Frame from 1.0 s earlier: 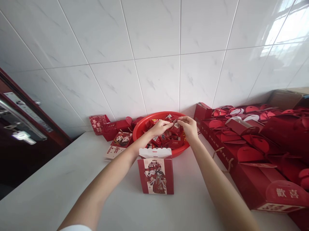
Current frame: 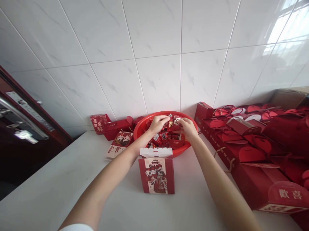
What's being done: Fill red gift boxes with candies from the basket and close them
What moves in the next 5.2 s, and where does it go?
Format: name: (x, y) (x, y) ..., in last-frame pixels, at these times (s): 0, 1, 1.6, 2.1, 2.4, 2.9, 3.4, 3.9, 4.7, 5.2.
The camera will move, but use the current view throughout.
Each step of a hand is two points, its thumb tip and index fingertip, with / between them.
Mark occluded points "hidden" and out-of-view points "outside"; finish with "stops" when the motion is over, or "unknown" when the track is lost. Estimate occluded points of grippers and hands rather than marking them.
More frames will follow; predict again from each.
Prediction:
bunch of red wrapped candies: (177, 122) (184, 120) stops
left hand: (171, 118)/(168, 123) (167, 145)/(169, 141) (172, 145)/(173, 144) (177, 141)/(181, 139) (178, 146)/(183, 131) (178, 140)/(184, 132) (182, 137)/(183, 133) (180, 131)/(182, 130) unknown
right hand: (175, 121)/(179, 122) (184, 117)/(185, 118) stops

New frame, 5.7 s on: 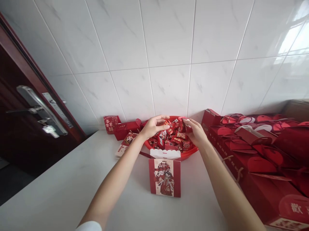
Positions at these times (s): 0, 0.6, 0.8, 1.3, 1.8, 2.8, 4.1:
red gift box with traditional wedding couple print: (165, 175) (165, 175) (165, 175) (165, 175) (166, 173) (170, 178) (170, 180)
bunch of red wrapped candies: (187, 127) (178, 127) (181, 123) (186, 122) (186, 123) (178, 144) (173, 159)
small red and orange wrapped candy: (167, 123) (160, 131) (159, 134) (163, 151) (161, 152) hidden hidden
left hand: (170, 128)/(170, 120) (166, 135)/(162, 123) (164, 140)/(162, 131) (168, 154)/(172, 150) (166, 154)/(169, 157) (165, 174)/(171, 156) (160, 175)/(167, 164)
right hand: (183, 120)/(183, 121) (171, 122)/(175, 125) (177, 119)/(180, 122) (182, 118)/(183, 118) (182, 119)/(184, 120) (172, 144)/(183, 146) (171, 161)/(169, 164)

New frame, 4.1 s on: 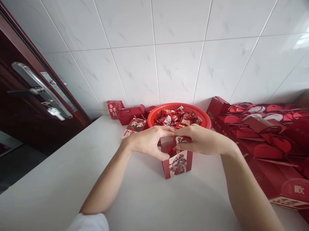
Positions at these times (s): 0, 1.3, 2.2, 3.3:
red gift box with traditional wedding couple print: (177, 161) (173, 152) (179, 140) (189, 136)
left hand: (168, 156)/(174, 147) (169, 136)/(178, 130) (172, 121)/(172, 112) (170, 115)/(167, 104)
right hand: (179, 144)/(177, 147) (183, 132)/(180, 122) (191, 115)/(185, 120) (198, 108)/(195, 113)

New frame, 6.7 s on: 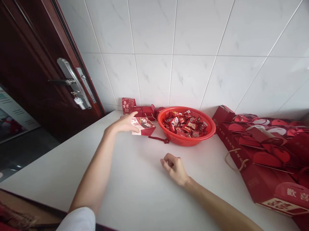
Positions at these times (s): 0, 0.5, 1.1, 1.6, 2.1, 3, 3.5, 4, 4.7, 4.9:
red and white gift box with cartoon couple: (143, 126) (156, 171) (168, 165) (169, 161) (169, 160) stops
left hand: (139, 131)/(138, 114) (145, 174)/(168, 159) (186, 168)/(196, 154) (177, 148)/(187, 141) (176, 143)/(186, 140) (174, 135)/(183, 137) (169, 121)/(176, 128) (170, 124)/(175, 129) (186, 123)/(189, 117) (190, 128)/(199, 118)
right hand: (162, 160)/(167, 166) (163, 164)/(162, 152) (169, 170)/(171, 161) (171, 165)/(174, 154) (174, 161)/(175, 153) (184, 156)/(179, 154) (203, 142)/(200, 141) (201, 146)/(196, 145) (207, 153)/(202, 151) (209, 153)/(204, 151)

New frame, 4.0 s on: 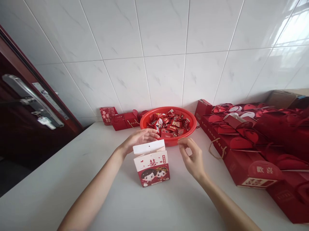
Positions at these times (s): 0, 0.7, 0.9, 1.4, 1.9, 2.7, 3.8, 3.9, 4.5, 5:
bunch of red and gold wrapped candies: hidden hidden hidden (171, 119) (171, 119) (172, 114) (176, 116) (176, 117) (181, 119) (183, 119)
left hand: (149, 129)/(157, 133) (167, 124)/(170, 117) (175, 128)/(181, 116) (170, 117)/(175, 114) (173, 123)/(175, 120) (174, 115)/(177, 113) (177, 110)/(177, 108) (178, 111)/(176, 110) (172, 115)/(172, 116) (169, 132)/(168, 124)
right hand: (182, 145)/(178, 146) (188, 151)/(183, 151) (190, 151)/(185, 150) (187, 155)/(181, 154) (184, 157)/(179, 157) (184, 150)/(180, 149) (173, 116)/(174, 114) (173, 116)/(174, 115) (179, 115)/(178, 114) (182, 115)/(180, 112)

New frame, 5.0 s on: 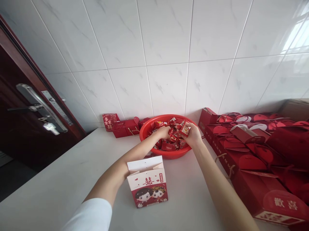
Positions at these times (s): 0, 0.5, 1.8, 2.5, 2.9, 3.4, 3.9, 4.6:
bunch of red and gold wrapped candies: (185, 130) (186, 129) (186, 129) (186, 128) (186, 129) (187, 129) (189, 128) (192, 127)
small red and gold wrapped candy: hidden hidden (173, 136) (176, 119) (177, 121) (175, 124) hidden hidden
left hand: (171, 142)/(170, 132) (170, 143)/(169, 135) (174, 139)/(171, 140) (175, 120)/(177, 122) (175, 122)/(179, 119) (168, 123)/(177, 119) (171, 131)/(177, 132) (173, 145)/(174, 144)
right hand: (184, 125)/(182, 122) (184, 123)/(182, 122) (185, 123)/(182, 121) (185, 123)/(184, 120) (185, 123)/(184, 120) (185, 122)/(185, 121) (188, 122)/(187, 121) (195, 122)/(193, 121)

